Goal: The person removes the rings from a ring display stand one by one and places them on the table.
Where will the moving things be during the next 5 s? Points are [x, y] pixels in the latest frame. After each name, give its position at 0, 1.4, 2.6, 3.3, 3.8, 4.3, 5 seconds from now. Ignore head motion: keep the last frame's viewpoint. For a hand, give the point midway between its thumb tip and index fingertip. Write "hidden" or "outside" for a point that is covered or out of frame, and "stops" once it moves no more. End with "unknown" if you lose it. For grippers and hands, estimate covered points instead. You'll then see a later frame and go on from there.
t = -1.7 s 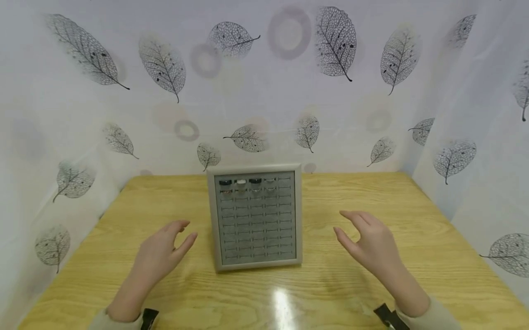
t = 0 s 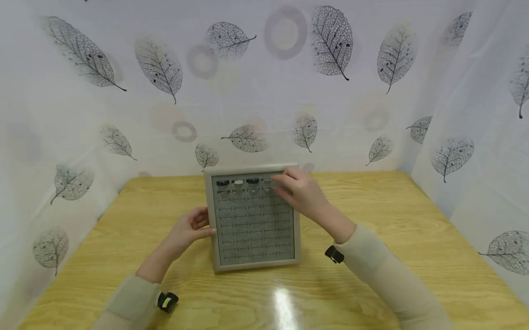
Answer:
thin silver ring: [267, 181] [266, 180] [289, 185] [316, 196] [318, 215] [319, 222] [316, 226]
right hand: [272, 185] [268, 179] [292, 184] [317, 197] [319, 215] [319, 225] [317, 229]

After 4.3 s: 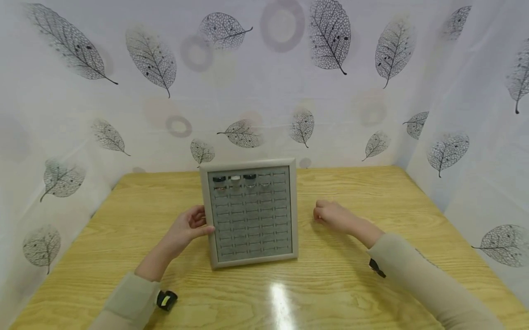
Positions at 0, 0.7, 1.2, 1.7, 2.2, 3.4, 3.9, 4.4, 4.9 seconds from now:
right hand: [316, 221] [313, 225] [314, 222] [316, 213] [307, 205] [266, 189] stops

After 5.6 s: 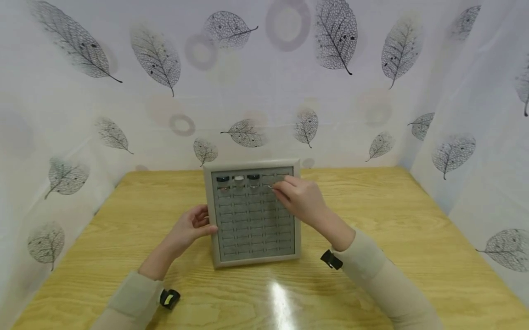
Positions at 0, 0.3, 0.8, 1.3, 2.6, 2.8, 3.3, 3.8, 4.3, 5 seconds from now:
thin silver ring: [270, 187] [275, 188] [305, 192] [326, 198] [331, 221] stops
right hand: [273, 189] [279, 191] [307, 196] [327, 201] [331, 224] [331, 225] [330, 223] [330, 224] [330, 220] [327, 208]

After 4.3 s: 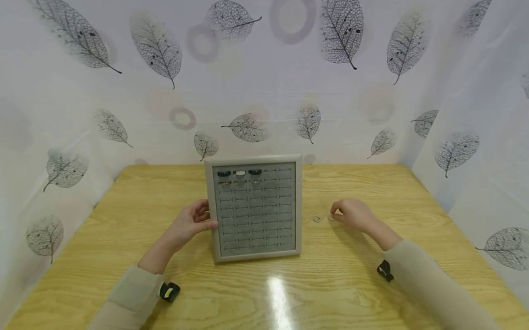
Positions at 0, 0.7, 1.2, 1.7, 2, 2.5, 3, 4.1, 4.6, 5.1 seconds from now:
right hand: [331, 217] [328, 205] [314, 203] [297, 195] [287, 191] [274, 184] [264, 177] [257, 172] stops

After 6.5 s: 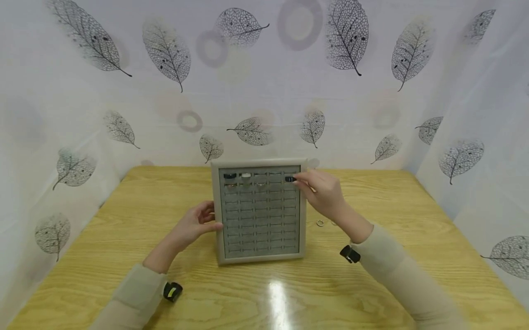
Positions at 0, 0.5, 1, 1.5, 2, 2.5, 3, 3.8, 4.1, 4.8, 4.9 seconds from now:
wide black ring: [290, 179] [314, 194] [321, 213] [323, 230] [323, 234] stops
right hand: [293, 181] [317, 197] [324, 217] [324, 233] [327, 239] [327, 243] [325, 239] [308, 219] [299, 211] [279, 193] [276, 191]

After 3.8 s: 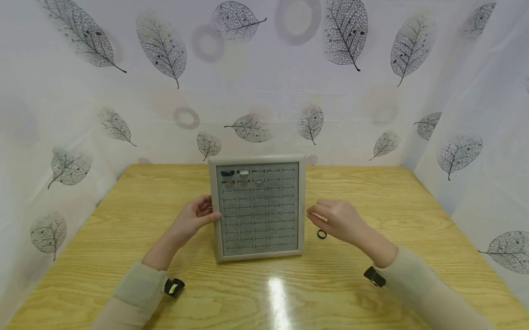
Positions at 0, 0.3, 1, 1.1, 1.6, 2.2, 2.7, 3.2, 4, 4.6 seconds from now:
thin silver ring: [259, 182] [259, 182] [259, 182] [259, 182] [259, 182] [256, 182] [257, 183] [257, 183] [263, 185] [287, 193]
right hand: [307, 216] [297, 208] [277, 191] [274, 189] [259, 186] [255, 184] [256, 183] [256, 184] [262, 188] [288, 197]

